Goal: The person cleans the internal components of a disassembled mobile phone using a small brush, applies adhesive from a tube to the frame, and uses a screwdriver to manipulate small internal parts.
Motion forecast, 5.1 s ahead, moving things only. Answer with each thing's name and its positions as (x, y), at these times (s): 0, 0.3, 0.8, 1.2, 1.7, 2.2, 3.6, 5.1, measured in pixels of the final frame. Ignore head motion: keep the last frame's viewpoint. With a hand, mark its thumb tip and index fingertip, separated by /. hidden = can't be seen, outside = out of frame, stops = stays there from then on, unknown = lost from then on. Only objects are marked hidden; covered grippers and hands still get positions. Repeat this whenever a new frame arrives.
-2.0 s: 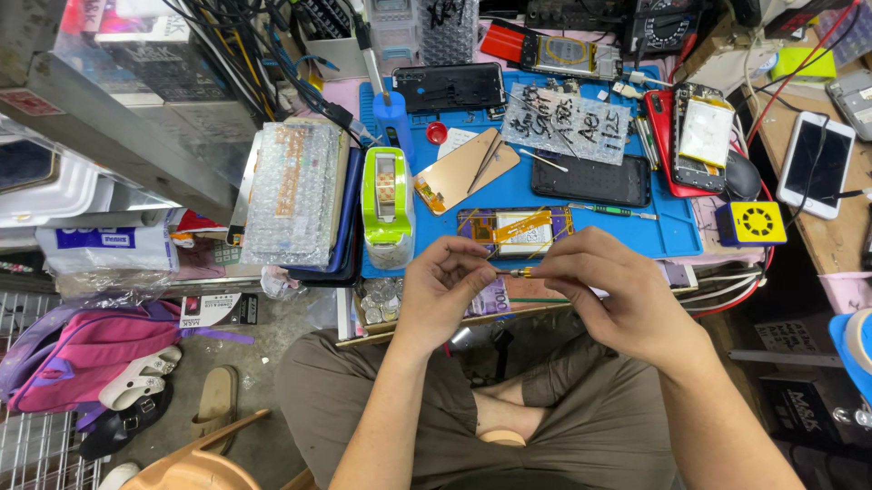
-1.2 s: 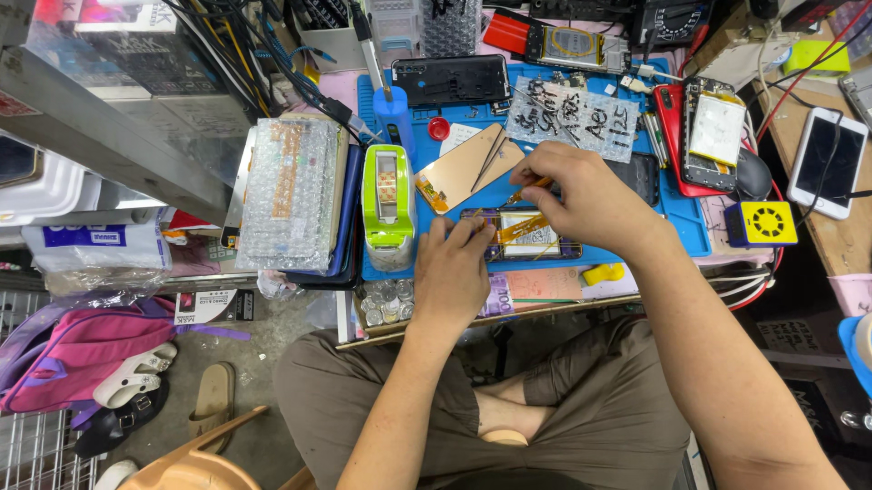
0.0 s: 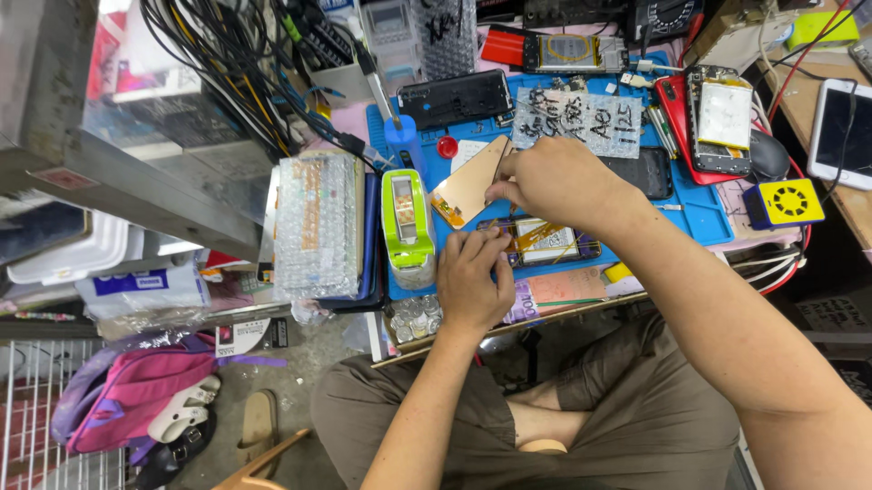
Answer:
gold precision screwdriver: hidden hidden hidden hidden (654, 198) (631, 204) (547, 256) (547, 260)
left hand: (502, 257)/(506, 238) (507, 259)/(506, 239) (505, 259)/(507, 236) (501, 262)/(507, 237) (505, 268)/(509, 242) (509, 260)/(511, 235) (517, 265)/(516, 256) (494, 270)/(512, 256)
right hand: (498, 194)/(508, 184) (491, 197)/(503, 189) (497, 197)/(497, 181) (509, 196)/(514, 189) (660, 199)/(659, 189) (638, 204)/(635, 194) (546, 260)/(547, 251) (547, 268)/(549, 256)

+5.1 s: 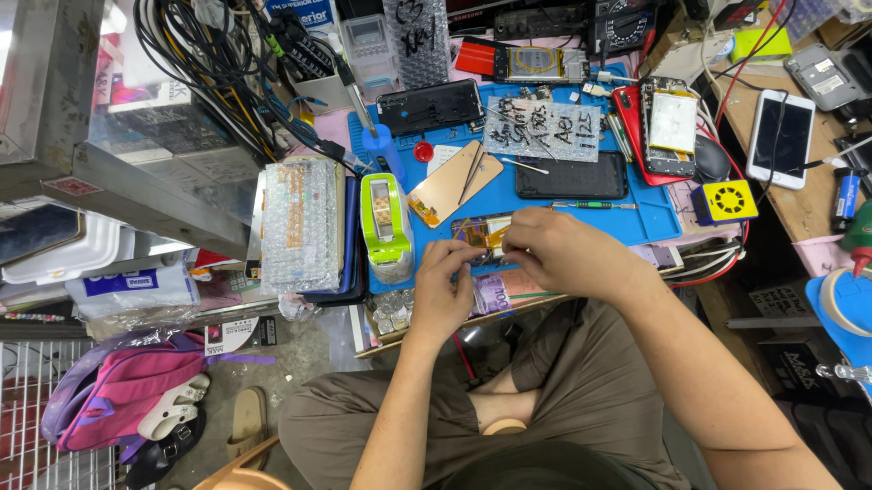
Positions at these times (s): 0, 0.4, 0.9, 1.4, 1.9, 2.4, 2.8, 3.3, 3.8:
left hand: (465, 265)/(480, 251) (466, 267)/(480, 254) (484, 278)/(482, 265) (485, 273)/(480, 265) (478, 267)/(475, 259) (477, 267)/(474, 260) (478, 264)/(473, 260) (466, 274)/(482, 258) (461, 276)/(480, 256)

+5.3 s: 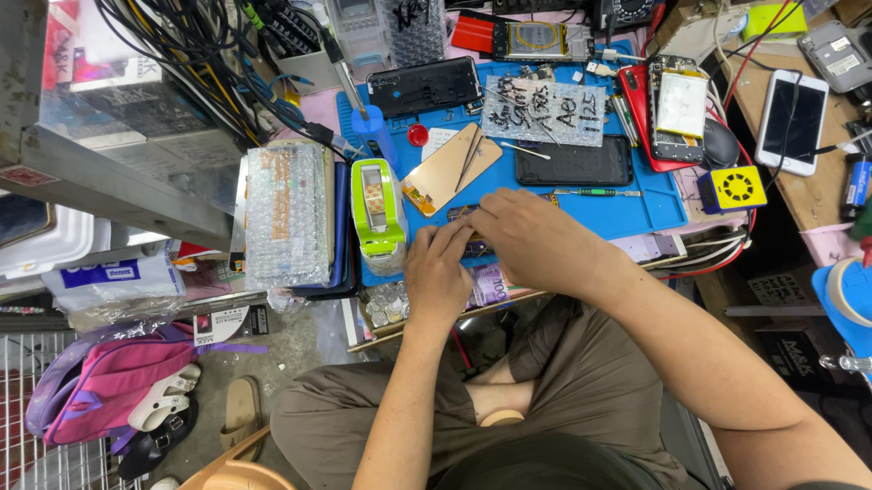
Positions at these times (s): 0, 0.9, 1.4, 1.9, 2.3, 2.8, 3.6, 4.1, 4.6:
gold precision screwdriver: hidden (637, 165) (623, 174) (581, 207) (525, 211) (484, 227) hidden hidden hidden
left hand: (453, 260)/(469, 225) (451, 262)/(468, 226) (483, 241)/(489, 215) (524, 226)/(519, 216) (475, 231)/(475, 223) (454, 246)/(452, 236) (435, 280)/(450, 248) (436, 280)/(451, 246) (437, 272)/(448, 244)
right hand: (487, 246)/(477, 226) (634, 166)/(635, 159) (619, 179)/(619, 168) (593, 207)/(587, 201) (553, 221)/(541, 213) (481, 242)/(467, 215) (462, 247)/(451, 236) (460, 249)/(451, 240) (451, 252)/(435, 235)

